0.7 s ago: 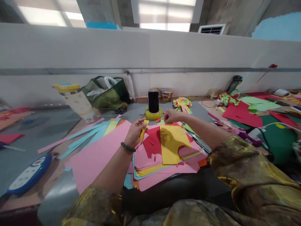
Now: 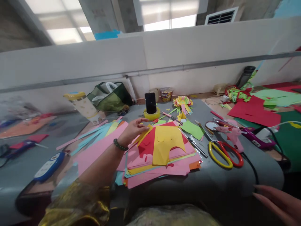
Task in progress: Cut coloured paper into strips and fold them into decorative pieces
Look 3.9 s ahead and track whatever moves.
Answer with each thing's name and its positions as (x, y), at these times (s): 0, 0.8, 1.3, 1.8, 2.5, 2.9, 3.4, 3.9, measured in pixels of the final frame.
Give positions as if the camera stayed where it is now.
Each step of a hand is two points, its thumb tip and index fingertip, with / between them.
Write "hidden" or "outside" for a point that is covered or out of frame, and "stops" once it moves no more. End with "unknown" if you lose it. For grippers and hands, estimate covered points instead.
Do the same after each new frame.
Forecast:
folded yellow paper strip: (143, 134) (169, 161) (147, 133) stops
left hand: (151, 129)/(149, 122) (173, 166)/(171, 149) (147, 133)/(148, 125) (145, 132)/(146, 126) (106, 130)/(106, 134) (102, 139)/(100, 141) (104, 136)/(101, 135) (110, 132)/(107, 135)

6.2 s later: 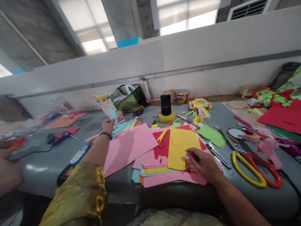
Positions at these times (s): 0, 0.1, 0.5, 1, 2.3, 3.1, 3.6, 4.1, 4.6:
light blue paper strip: (114, 117) (107, 114) (99, 97) (180, 122) (173, 140) (177, 134) (177, 135) (177, 135) (178, 139)
left hand: (117, 118)/(114, 117) (113, 114)/(109, 113) (108, 102)/(105, 104) (179, 129)/(175, 121) (179, 135)/(180, 139) (180, 136)/(180, 141) (180, 136)/(181, 142) (180, 136)/(180, 142) (181, 140)/(182, 147)
right hand: (189, 154)/(185, 154) (189, 154)/(185, 153) (203, 157)/(200, 155) (179, 122)/(180, 115) (176, 127)/(179, 122) (176, 130)/(179, 122) (175, 130)/(179, 122) (175, 130)/(179, 123) (180, 124)/(184, 119)

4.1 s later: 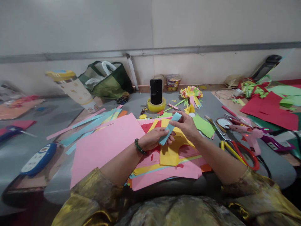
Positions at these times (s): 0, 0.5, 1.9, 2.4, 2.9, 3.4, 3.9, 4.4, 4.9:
light blue paper strip: (170, 128) (172, 133) (163, 124) (165, 130) (165, 128) (160, 123) (162, 122) (162, 122) (158, 119)
left hand: (174, 130)/(173, 136) (177, 135)/(176, 141) (165, 119)/(160, 124) (167, 120)/(163, 125) (166, 119)/(161, 125) (156, 111)/(152, 118) (167, 118)/(162, 128) (166, 117)/(163, 128) (164, 119)/(159, 125)
right hand: (168, 122)/(172, 114) (174, 116)/(178, 109) (166, 132)/(163, 122) (166, 132)/(164, 122) (163, 132)/(163, 123) (164, 132)/(164, 124) (165, 131)/(164, 123) (165, 134)/(162, 124) (165, 135)/(162, 126)

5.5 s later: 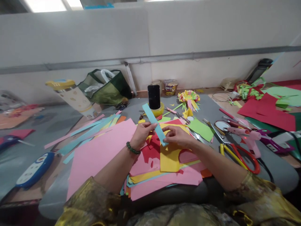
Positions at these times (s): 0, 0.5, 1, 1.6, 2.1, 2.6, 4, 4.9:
light blue paper strip: (155, 125) (154, 124) (154, 124) (161, 132) (163, 123) (159, 128) (157, 128) (160, 127)
left hand: (162, 124)/(158, 128) (161, 123)/(157, 128) (159, 123)/(153, 128) (165, 130)/(161, 132) (165, 132)/(164, 133) (166, 127)/(161, 131) (165, 127)/(160, 118) (163, 128)/(159, 119)
right hand: (163, 142)/(161, 134) (162, 142)/(161, 134) (165, 144)/(160, 134) (167, 135)/(160, 132) (164, 132)/(168, 135) (165, 137)/(169, 139) (168, 134)/(166, 139) (164, 130)/(167, 128)

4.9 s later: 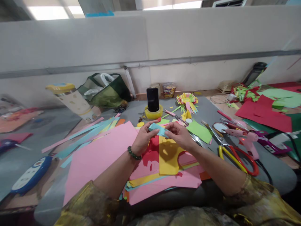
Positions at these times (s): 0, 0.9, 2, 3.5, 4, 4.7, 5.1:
light blue paper strip: (159, 129) (161, 136) (160, 138) (154, 132) (156, 133) (162, 132) (162, 133)
left hand: (162, 130)/(158, 121) (166, 133)/(162, 127) (161, 127)/(163, 127) (157, 126)/(155, 122) (160, 125)/(159, 126) (165, 133)/(160, 138) (164, 133)/(162, 140)
right hand: (163, 132)/(166, 130) (162, 138)/(166, 141) (161, 141)/(166, 143) (158, 144)/(157, 146) (159, 141)/(161, 144) (161, 139)/(169, 144) (161, 140)/(168, 145)

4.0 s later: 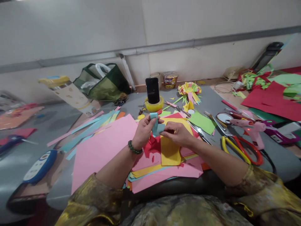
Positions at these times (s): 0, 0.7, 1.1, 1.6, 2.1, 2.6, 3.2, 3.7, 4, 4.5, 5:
light blue paper strip: (156, 126) (162, 124) (163, 125) (164, 128) (163, 119) (163, 119) (163, 119) (165, 119) (166, 119) (167, 119) (165, 122)
left hand: (160, 117)/(159, 118) (166, 126)/(161, 130) (165, 125)/(162, 132) (173, 134)/(168, 134) (167, 124)/(163, 122) (165, 123)/(162, 121) (165, 122)/(161, 123) (163, 120)/(162, 123) (163, 120)/(162, 124) (161, 119)/(162, 126) (162, 120)/(159, 128)
right hand: (159, 133)/(161, 136) (161, 131)/(169, 136) (161, 132)/(169, 137) (168, 121)/(167, 120) (174, 116)/(175, 113) (174, 116)/(174, 114) (173, 117)/(174, 113) (174, 117)/(176, 113) (175, 115)/(174, 111) (175, 115)/(176, 112) (167, 120)/(170, 117)

